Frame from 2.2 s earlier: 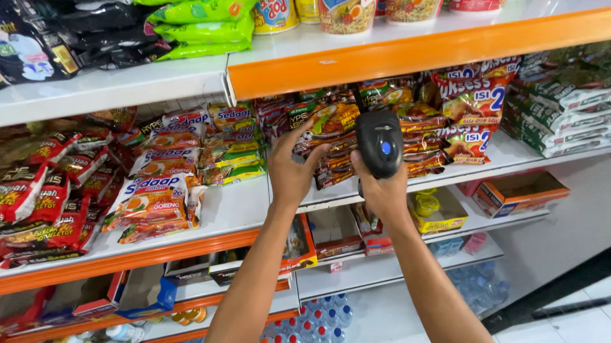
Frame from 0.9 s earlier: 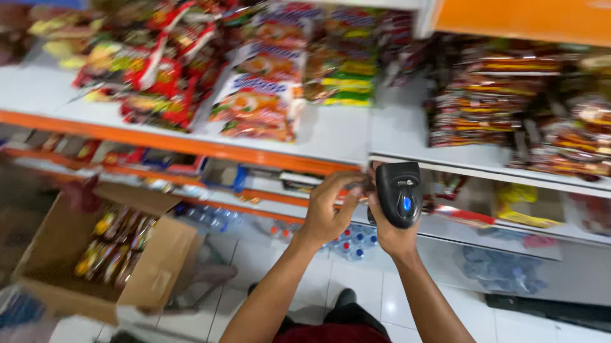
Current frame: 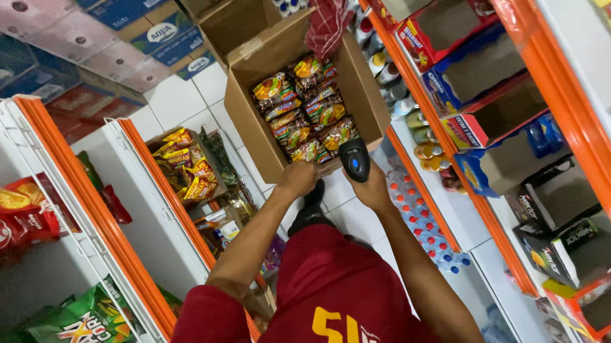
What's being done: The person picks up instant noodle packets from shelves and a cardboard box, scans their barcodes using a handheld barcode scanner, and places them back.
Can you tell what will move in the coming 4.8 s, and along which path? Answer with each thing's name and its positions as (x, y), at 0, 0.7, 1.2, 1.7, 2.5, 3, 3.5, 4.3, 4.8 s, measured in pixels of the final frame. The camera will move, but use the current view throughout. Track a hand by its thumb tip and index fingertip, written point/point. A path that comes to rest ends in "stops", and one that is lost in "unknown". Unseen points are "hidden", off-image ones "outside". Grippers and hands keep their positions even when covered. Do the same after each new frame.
black handheld barcode scanner: (354, 159) (367, 153) (371, 154) (409, 140) (455, 178) (408, 195) (446, 220) (494, 292) outside
dark instant noodle packet: (338, 134) (341, 128) (347, 126) (365, 120) (408, 146) (425, 132) (437, 155) (490, 227) outside
left hand: (316, 177)/(321, 172) (347, 136)/(338, 123) (342, 146)/(337, 134) (345, 142)/(350, 135) (383, 158)/(386, 133) (399, 145)/(394, 123) (408, 164)/(407, 139) (453, 224)/(461, 196) outside
right hand: (344, 170)/(352, 159) (352, 163)/(359, 159) (355, 163)/(357, 163) (384, 145)/(394, 134) (427, 178)/(439, 168) (388, 200)/(408, 186) (422, 216)/(426, 217) (471, 279)/(477, 279) outside

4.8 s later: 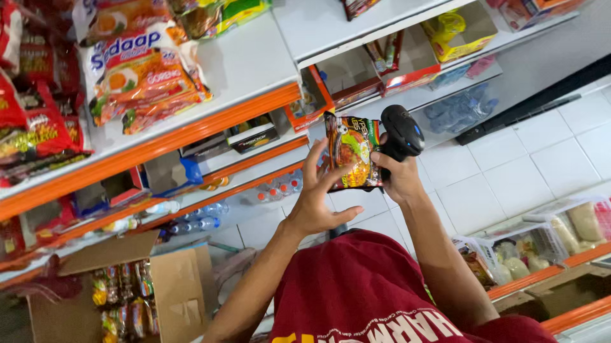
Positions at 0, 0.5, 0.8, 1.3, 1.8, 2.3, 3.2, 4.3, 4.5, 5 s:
black handheld barcode scanner: (401, 132) (487, 107) (550, 53) outside outside outside outside (184, 291) (188, 279) (185, 273)
dark instant noodle packet: (353, 152) (421, 103) (481, 30) outside outside outside outside hidden hidden hidden
left hand: (357, 203)/(360, 177) (414, 113)/(392, 66) (476, 51)/(449, 5) outside (494, 4)/outside (493, 4)/outside (490, 6)/outside (180, 320)/(175, 316) (177, 303)/(185, 302) (174, 271)/(142, 275)
right hand: (374, 159)/(383, 145) (483, 113)/(465, 103) (495, 65)/(525, 39) outside outside outside outside (189, 305)/(182, 299) (190, 297)/(188, 288) (186, 289)/(186, 283)

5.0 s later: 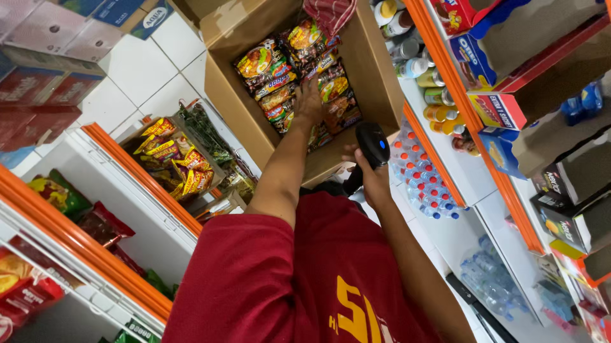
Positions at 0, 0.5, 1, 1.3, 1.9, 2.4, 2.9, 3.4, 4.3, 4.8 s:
black handheld barcode scanner: (372, 146) (373, 147) (371, 148) (373, 147) (392, 145) (406, 161) (419, 193) (445, 254) (481, 342) (476, 339)
dark instant noodle packet: (332, 86) (337, 97) (338, 85) (334, 94) (346, 135) (350, 146) (365, 171) (402, 221) (464, 308) (447, 294)
left hand: (324, 105)/(318, 72) (322, 106)/(325, 95) (333, 94)/(323, 87) (318, 83)/(320, 82) (317, 104)/(312, 123) (322, 111)/(331, 125) (342, 130)/(353, 139) (391, 186)/(394, 198) (445, 311)/(465, 272) (448, 272)/(448, 284)
right hand: (358, 151)/(355, 144) (357, 152)/(355, 146) (356, 152)/(353, 147) (358, 153)/(354, 145) (372, 153)/(385, 134) (377, 163)/(395, 153) (390, 194)/(400, 189) (422, 247)/(429, 244) (455, 325)/(468, 328) (459, 330)/(465, 328)

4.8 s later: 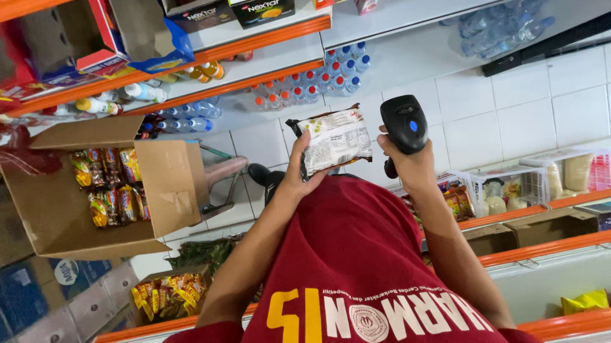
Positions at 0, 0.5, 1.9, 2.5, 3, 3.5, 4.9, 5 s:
black handheld barcode scanner: (404, 125) (420, 120) (350, 168) (414, 143) (499, 98) outside hidden hidden
dark instant noodle packet: (333, 140) (347, 123) (322, 115) (340, 133) (559, 28) outside hidden hidden
left hand: (306, 133)/(334, 127) (341, 144)/(323, 92) (316, 137)/(297, 85) (324, 154)/(308, 98) (501, 61)/outside outside unknown
right hand: (382, 142)/(387, 131) (387, 137)/(400, 123) (334, 180)/(347, 163) (374, 154)/(390, 136) (493, 92)/(530, 65) outside unknown

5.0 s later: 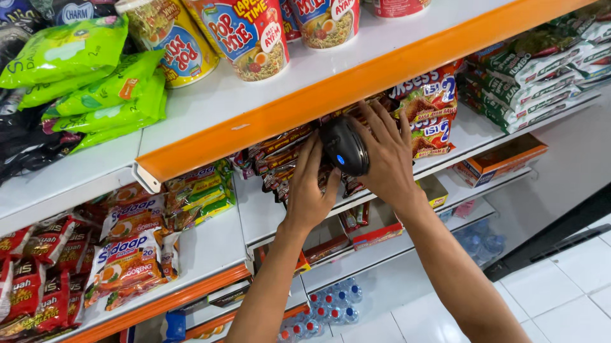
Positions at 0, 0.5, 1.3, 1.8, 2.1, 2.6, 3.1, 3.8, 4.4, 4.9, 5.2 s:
black handheld barcode scanner: (344, 145) (272, 290) outside outside outside outside outside outside outside outside outside
dark instant noodle packet: (353, 111) (388, 97) stops
left hand: (338, 169)/(321, 135) (241, 306)/(235, 293) outside outside outside outside outside outside outside outside outside
right hand: (343, 167)/(351, 120) (263, 303)/(259, 284) outside outside outside outside outside outside outside outside outside

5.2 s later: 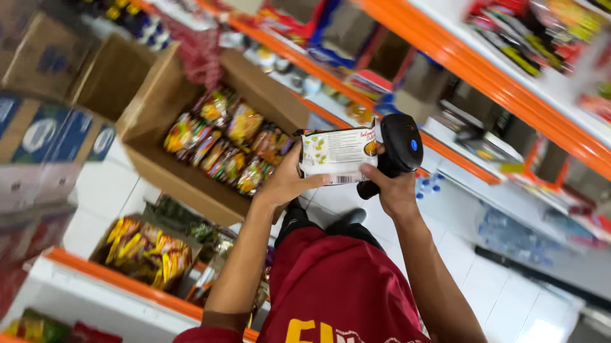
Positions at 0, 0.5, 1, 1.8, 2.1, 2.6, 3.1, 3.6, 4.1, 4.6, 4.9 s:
black handheld barcode scanner: (399, 145) (476, 214) (558, 291) outside outside outside outside outside (431, 235) (325, 199) (279, 174)
dark instant noodle packet: (339, 155) (425, 196) (549, 258) outside outside outside outside outside hidden hidden hidden
left hand: (327, 182)/(321, 142) (419, 234)/(412, 173) (498, 229)/(518, 227) outside outside outside outside outside (356, 253)/(354, 246) (270, 223)/(250, 208) (245, 191)/(237, 187)
right hand: (363, 170)/(378, 154) (436, 211)/(449, 204) (524, 285)/(523, 288) outside outside outside outside outside (417, 252)/(410, 234) (325, 219)/(318, 206) (279, 193)/(284, 190)

